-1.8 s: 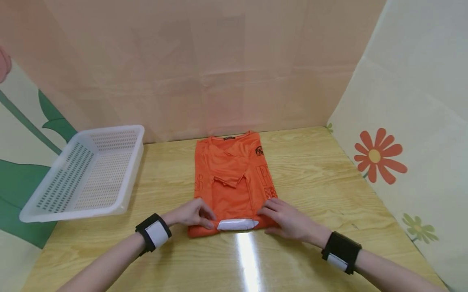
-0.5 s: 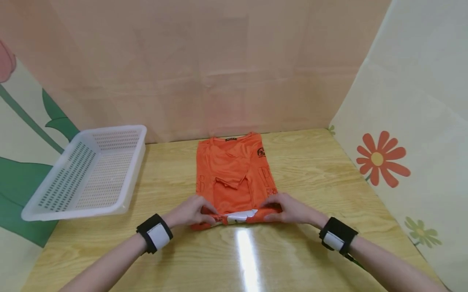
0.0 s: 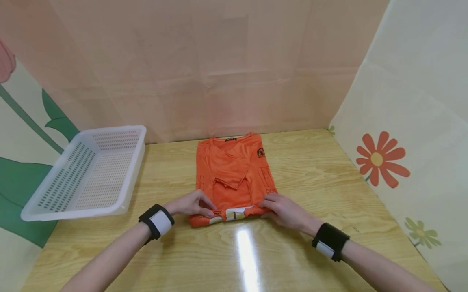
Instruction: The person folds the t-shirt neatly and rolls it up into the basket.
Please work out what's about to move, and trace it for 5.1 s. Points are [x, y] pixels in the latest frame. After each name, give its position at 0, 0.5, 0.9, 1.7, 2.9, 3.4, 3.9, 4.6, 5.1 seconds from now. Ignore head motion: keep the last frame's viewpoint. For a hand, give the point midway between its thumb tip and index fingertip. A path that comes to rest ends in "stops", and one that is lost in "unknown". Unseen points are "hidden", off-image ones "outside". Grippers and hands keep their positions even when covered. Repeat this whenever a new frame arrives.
orange t-shirt: [234, 179] [234, 177] [234, 176] [233, 173] [233, 168] [232, 167] [232, 165] [232, 162] [231, 161]
left hand: [227, 214] [228, 219] [227, 214] [225, 202] [227, 194] [228, 192] [225, 190] [224, 181] [226, 181]
right hand: [272, 213] [272, 207] [272, 205] [270, 201] [268, 191] [268, 186] [268, 186] [268, 180] [268, 176]

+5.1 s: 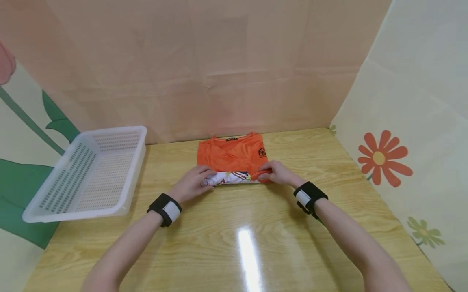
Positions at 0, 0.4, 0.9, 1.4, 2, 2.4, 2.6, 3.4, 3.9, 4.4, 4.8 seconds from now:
left hand: [227, 181] [227, 179] [226, 177] [227, 177] [226, 178] [223, 171] [223, 170] [227, 171] [225, 167] [224, 161] [226, 161]
right hand: [269, 176] [269, 175] [269, 175] [269, 176] [269, 171] [266, 168] [265, 170] [268, 167] [262, 161] [259, 160] [260, 156]

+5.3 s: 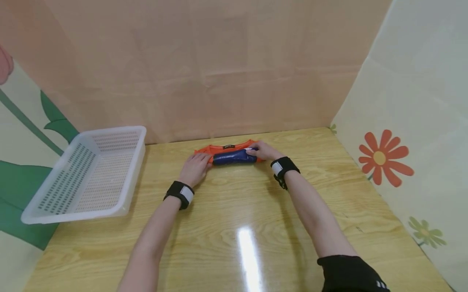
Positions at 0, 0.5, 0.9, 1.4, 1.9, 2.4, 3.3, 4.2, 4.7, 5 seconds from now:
orange t-shirt: [230, 154] [230, 155] [230, 154] [232, 152] [230, 154] [230, 158] [225, 166] [216, 164] [195, 164] hidden
left hand: [224, 160] [223, 156] [225, 153] [229, 153] [227, 152] [227, 154] [227, 166] [222, 164] [207, 158] unknown
right hand: [259, 154] [257, 154] [256, 152] [256, 146] [255, 152] [257, 154] [257, 151] [247, 135] [220, 130] unknown

